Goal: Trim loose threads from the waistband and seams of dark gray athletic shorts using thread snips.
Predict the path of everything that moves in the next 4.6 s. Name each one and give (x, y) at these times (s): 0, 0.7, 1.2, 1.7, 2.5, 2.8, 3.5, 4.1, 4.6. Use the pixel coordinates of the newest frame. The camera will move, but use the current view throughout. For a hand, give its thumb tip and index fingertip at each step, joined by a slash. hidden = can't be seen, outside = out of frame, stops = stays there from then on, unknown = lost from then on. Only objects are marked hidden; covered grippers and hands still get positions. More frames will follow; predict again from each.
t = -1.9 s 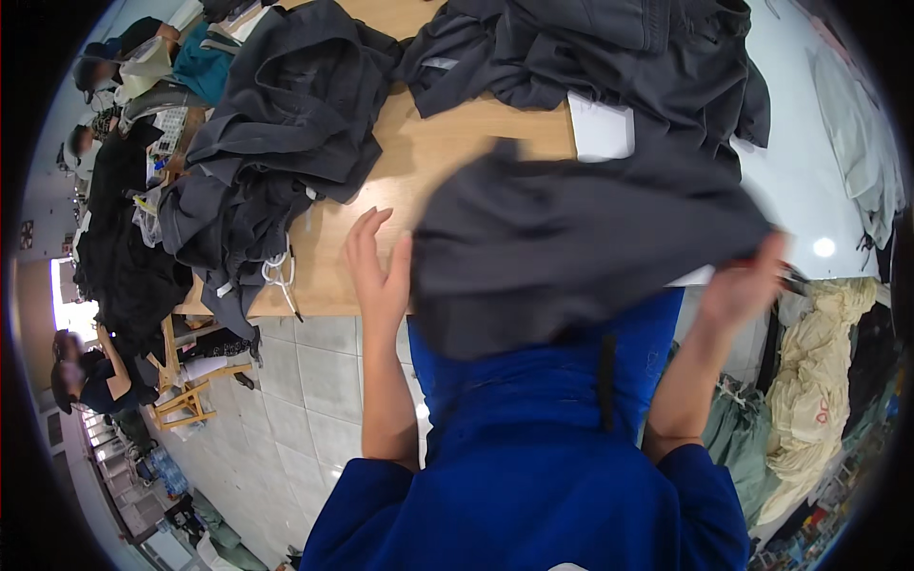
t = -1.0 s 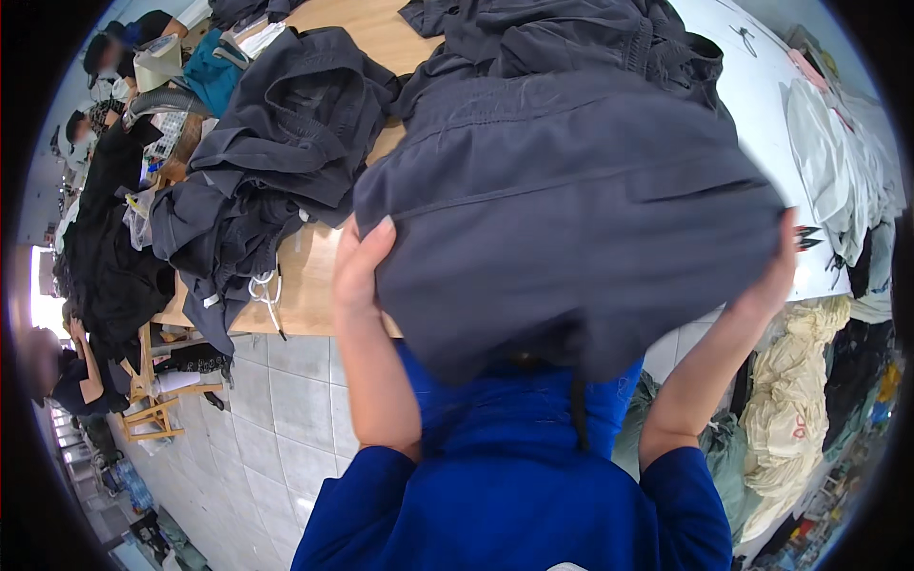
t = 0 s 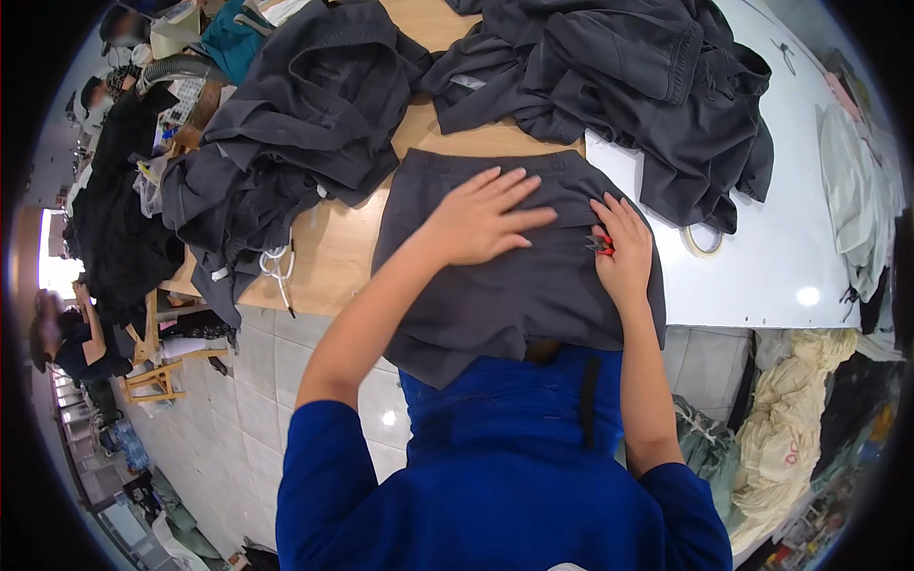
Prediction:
dark gray athletic shorts: (520, 268) (507, 264) hidden hidden (544, 284) (546, 292) (550, 292) (547, 293) (541, 305)
red thread snips: (603, 246) (601, 246) hidden hidden (618, 308) (587, 327) (573, 326) (573, 331) (639, 306)
left hand: (521, 234)/(540, 206) (425, 167)/(418, 168) (397, 170)/(394, 162) (373, 156)/(372, 138) (512, 258)/(498, 267) (526, 299)/(500, 258) (524, 307)/(482, 231) (534, 319)/(483, 232) (533, 347)/(494, 244)

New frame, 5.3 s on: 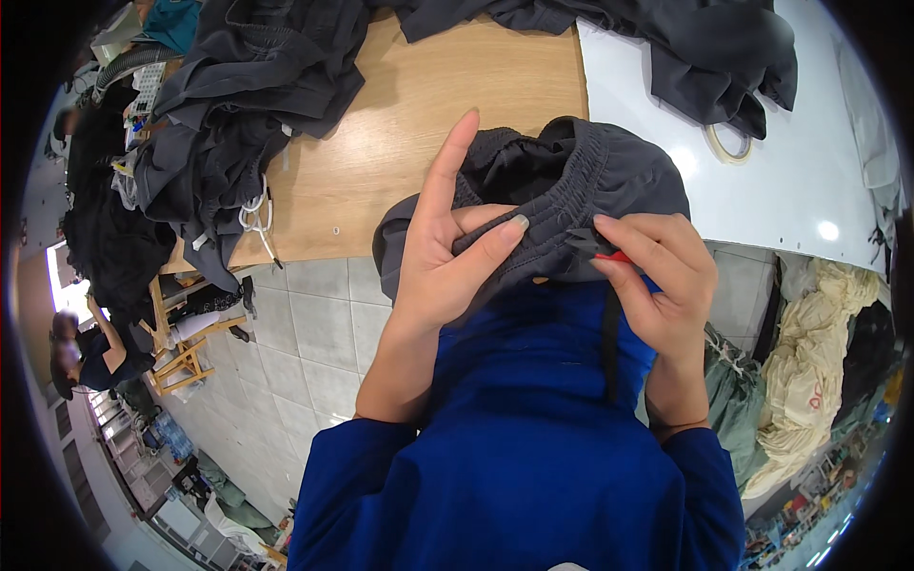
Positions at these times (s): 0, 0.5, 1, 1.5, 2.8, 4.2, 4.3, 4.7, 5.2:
dark gray athletic shorts: (546, 207) (543, 215) (549, 213) (553, 207) (552, 214) (537, 211) (537, 211) (534, 213) (523, 209)
red thread snips: (600, 250) (637, 267) (665, 222) (598, 256) (601, 258) (733, 201) (726, 195) (682, 191) (674, 180)
left hand: (515, 230)/(462, 124) (540, 254)/(494, 141) (532, 244)/(494, 138) (543, 233)/(517, 166) (549, 238)/(511, 153) (402, 170)/(385, 132) (355, 170)/(343, 137) (413, 226)/(391, 183) (362, 165)/(371, 168)
right hand: (601, 264)/(606, 226) (596, 244)/(592, 219) (647, 232)/(655, 181) (593, 270)/(602, 230) (594, 270)/(605, 231) (716, 177)/(713, 159) (707, 173)/(705, 151) (666, 175)/(663, 152) (660, 167)/(660, 158)

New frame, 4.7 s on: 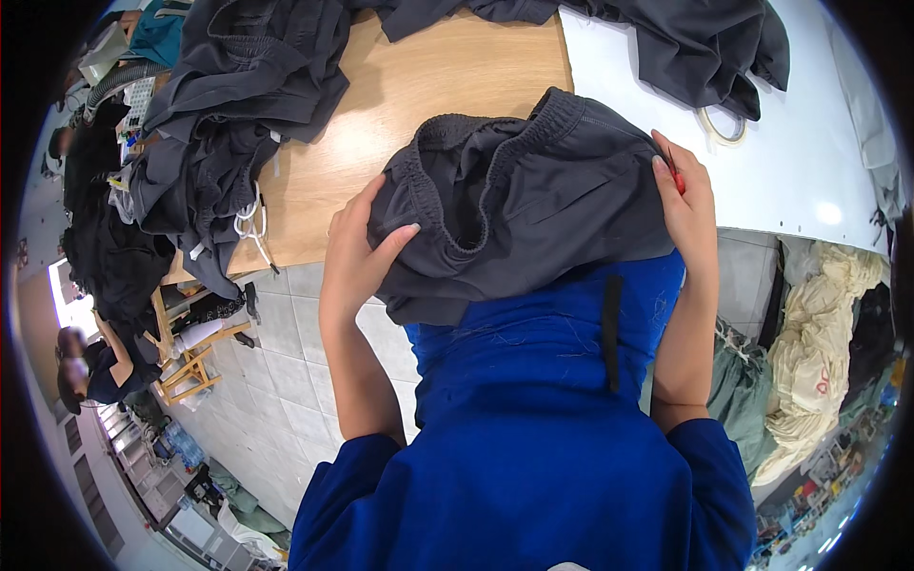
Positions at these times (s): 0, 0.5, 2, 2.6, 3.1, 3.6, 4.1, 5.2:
dark gray athletic shorts: (523, 206) (512, 202) (527, 195) (516, 199) (486, 125) (522, 155) (536, 165) (529, 182)
red thread snips: (676, 176) (667, 165) (560, 262) (677, 166) (770, 139) (719, 167) stops
left hand: (403, 224)/(379, 183) (349, 167)/(358, 170) (438, 191)/(450, 192) (407, 135)/(396, 107) (177, 142)/(262, 99) (404, 118)/(412, 108) (456, 124)/(423, 119) (459, 283)/(465, 268)
right hand: (657, 160)/(654, 136) (651, 152)/(651, 143) (567, 256)/(534, 209) (657, 155)/(655, 111) (742, 111)/(747, 72) (754, 258)/(760, 254) (691, 210)/(683, 203) (734, 260)/(729, 257)

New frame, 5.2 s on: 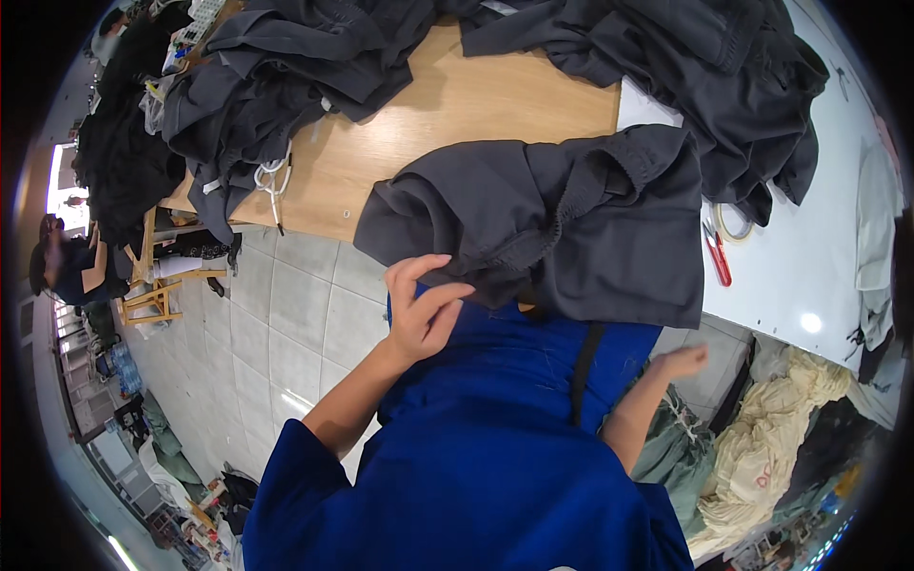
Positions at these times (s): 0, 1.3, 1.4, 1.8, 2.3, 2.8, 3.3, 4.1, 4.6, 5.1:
dark gray athletic shorts: (543, 226) (476, 180) (426, 164) (465, 185) (466, 200) (486, 196) (506, 199) (522, 201) stops
red thread snips: (718, 257) (746, 237) (743, 228) (623, 245) (502, 307) (556, 253) (578, 312) (556, 278) (545, 275) (546, 279)
left hand: (454, 300)/(464, 287) (308, 126)/(321, 113) (266, 103)/(282, 78) (496, 292)/(490, 284) (436, 198)/(425, 178) (443, 232)/(449, 222) (474, 246)/(429, 184) (497, 255)/(457, 174) stops
right hand: (706, 342)/(702, 338) (752, 234)/(749, 224) (755, 229)/(750, 214) (627, 205)/(607, 190) (474, 305)/(469, 282) (514, 245)/(513, 231) (547, 293)/(545, 282) (550, 289)/(563, 252) (544, 288)/(556, 251) (543, 292)/(554, 259)

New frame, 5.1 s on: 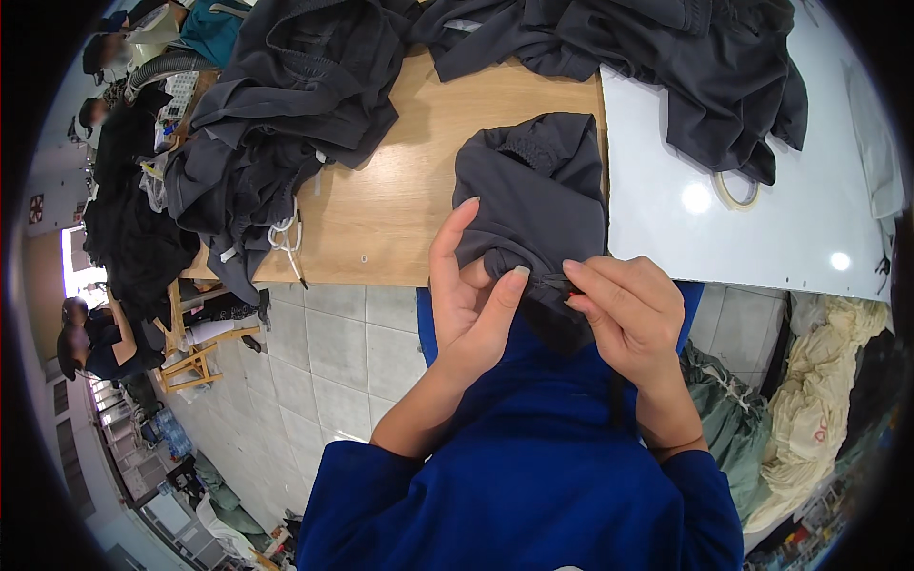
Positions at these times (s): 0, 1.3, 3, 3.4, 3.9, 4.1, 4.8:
dark gray athletic shorts: (533, 217) hidden (546, 244) (536, 234) (541, 230) stops
red thread snips: (568, 288) (571, 287) (632, 228) (609, 297) (653, 316) (658, 313) (621, 304)
right hand: (568, 301)/(572, 269) (571, 299)/(574, 267) (583, 238)/(578, 229) (561, 287)/(557, 254) (597, 303)/(594, 291) (604, 299)/(601, 286) (596, 309)/(620, 281)

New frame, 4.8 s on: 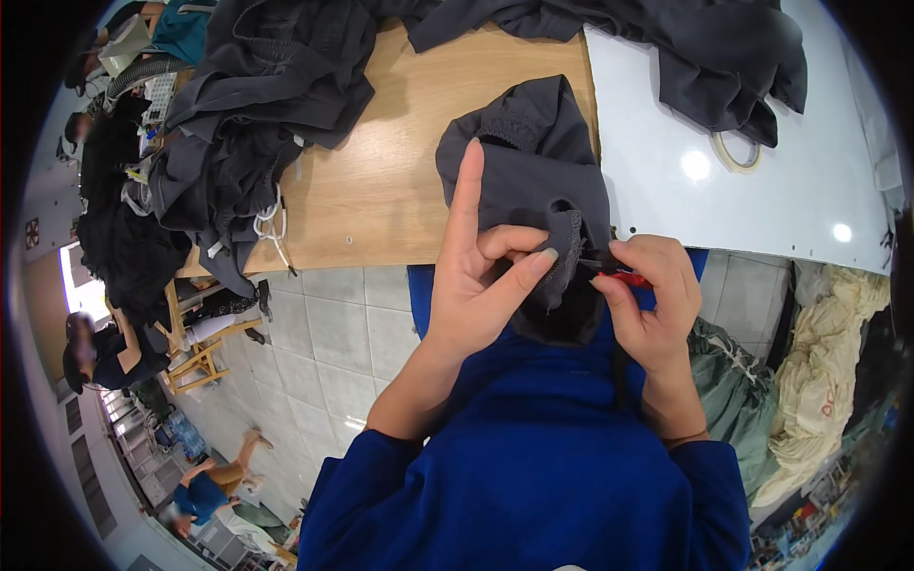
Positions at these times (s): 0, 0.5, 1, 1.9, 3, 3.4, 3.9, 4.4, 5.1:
dark gray athletic shorts: (531, 197) (529, 199) (529, 200) (514, 214) (445, 132) (441, 113) (451, 119) (457, 132) (459, 145)
red thread snips: (617, 273) (609, 271) (605, 268) (630, 252) (703, 195) (645, 229) (596, 195) (601, 229) (615, 237)
left hand: (544, 259)/(464, 157) (550, 262)/(471, 162) (551, 267)/(471, 165) (433, 249)/(403, 179) (285, 147)/(257, 147) (493, 163)/(484, 127) (502, 219)/(489, 206) (460, 217)/(439, 183) (510, 237)/(457, 168)
right hand: (590, 280)/(615, 247) (586, 278)/(610, 244) (586, 275)/(605, 245) (592, 246)/(609, 207) (701, 161)/(685, 128) (639, 195)/(622, 182) (566, 178)/(553, 156) (561, 226)/(581, 221) (568, 218)/(566, 202)

